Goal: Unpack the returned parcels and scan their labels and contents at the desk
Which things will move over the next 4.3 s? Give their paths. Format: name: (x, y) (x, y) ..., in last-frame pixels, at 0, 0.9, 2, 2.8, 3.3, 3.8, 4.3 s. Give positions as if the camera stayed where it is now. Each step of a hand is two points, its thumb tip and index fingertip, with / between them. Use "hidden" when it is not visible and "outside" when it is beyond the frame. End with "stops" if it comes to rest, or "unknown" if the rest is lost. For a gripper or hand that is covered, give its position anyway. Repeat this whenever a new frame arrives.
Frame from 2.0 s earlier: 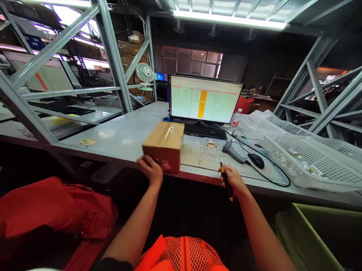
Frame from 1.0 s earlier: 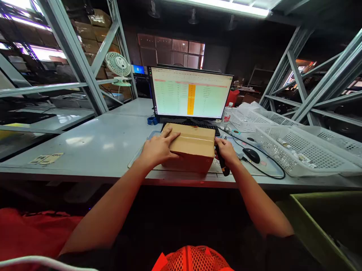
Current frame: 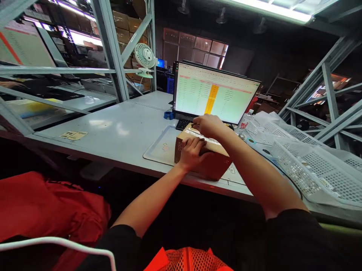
brown cardboard parcel: (205, 153) (193, 146) (193, 154) (197, 153) (192, 151) (194, 150) (198, 151)
black and yellow utility knife: (195, 123) (248, 157) (230, 166) (230, 166) (230, 166) hidden hidden
white plastic packet with bold characters: hidden hidden (190, 134) (190, 134) (190, 134) (193, 141) hidden
left hand: (213, 152)/(205, 143) (197, 144)/(189, 137) (199, 154)/(191, 148) (181, 135)/(173, 134) (163, 154)/(165, 152) (185, 149)/(191, 133) unknown
right hand: (193, 126)/(195, 127) (245, 158)/(247, 161) (207, 129)/(210, 131) (209, 127)/(210, 132) (212, 124)/(210, 125) (220, 142)/(212, 143) (235, 152)/(235, 149)

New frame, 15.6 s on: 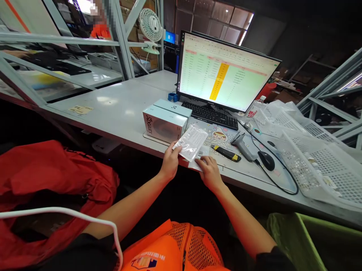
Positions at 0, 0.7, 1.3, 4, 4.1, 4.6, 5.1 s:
white plastic packet with bold characters: (191, 142) (208, 142) stops
white packet with small print: (200, 157) (194, 143) stops
light blue product box: (164, 126) (164, 126) (159, 131) hidden hidden hidden hidden
light blue product box: (173, 110) (173, 110) (173, 110) (173, 110) (173, 110) (171, 122) (192, 115)
left hand: (183, 146)/(182, 143) (177, 141)/(178, 132) (151, 137)/(143, 113) (142, 115)/(135, 102) (157, 117)/(150, 100) (162, 115)/(155, 110) (180, 114)/(171, 110)
right hand: (199, 168)/(195, 159) (218, 148)/(218, 144) (238, 149)/(242, 146) (244, 150)/(250, 145) (244, 150)/(250, 145) (244, 150)/(250, 146) (239, 157)/(240, 156)

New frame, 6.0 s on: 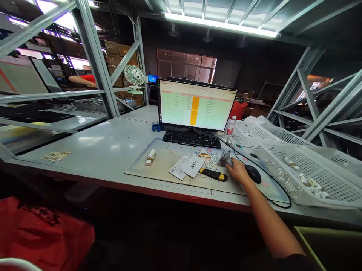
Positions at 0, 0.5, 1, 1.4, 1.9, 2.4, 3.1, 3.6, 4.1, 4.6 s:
small white and gold bottle: (150, 157) (150, 157) (150, 157) (170, 151) (192, 138) (189, 144) (185, 143) (189, 146) (176, 148) (176, 148)
gray barcode scanner: (227, 159) (228, 165) (228, 165) (228, 165) (226, 162) (220, 157) (212, 151) (215, 151) (212, 155) (184, 162)
right hand: (227, 166)/(228, 161) (248, 169)/(251, 164) (248, 172)/(249, 165) (250, 171)/(250, 165) (233, 167)/(235, 161) (217, 162)/(221, 164) (210, 158)/(214, 159) (213, 158)/(217, 161) (210, 161)/(213, 162) (185, 168)/(193, 168)

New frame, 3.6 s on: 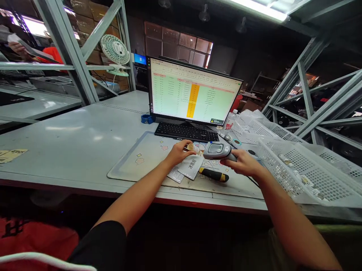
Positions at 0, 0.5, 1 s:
small white and gold bottle: (193, 148) (175, 148) (174, 147)
gray barcode scanner: (218, 151) (215, 154) (182, 163)
left hand: (196, 153)/(193, 145) (174, 143)/(170, 141) (178, 145)/(175, 143)
right hand: (220, 162)/(223, 163) (215, 164)/(216, 163) (185, 172)/(194, 171)

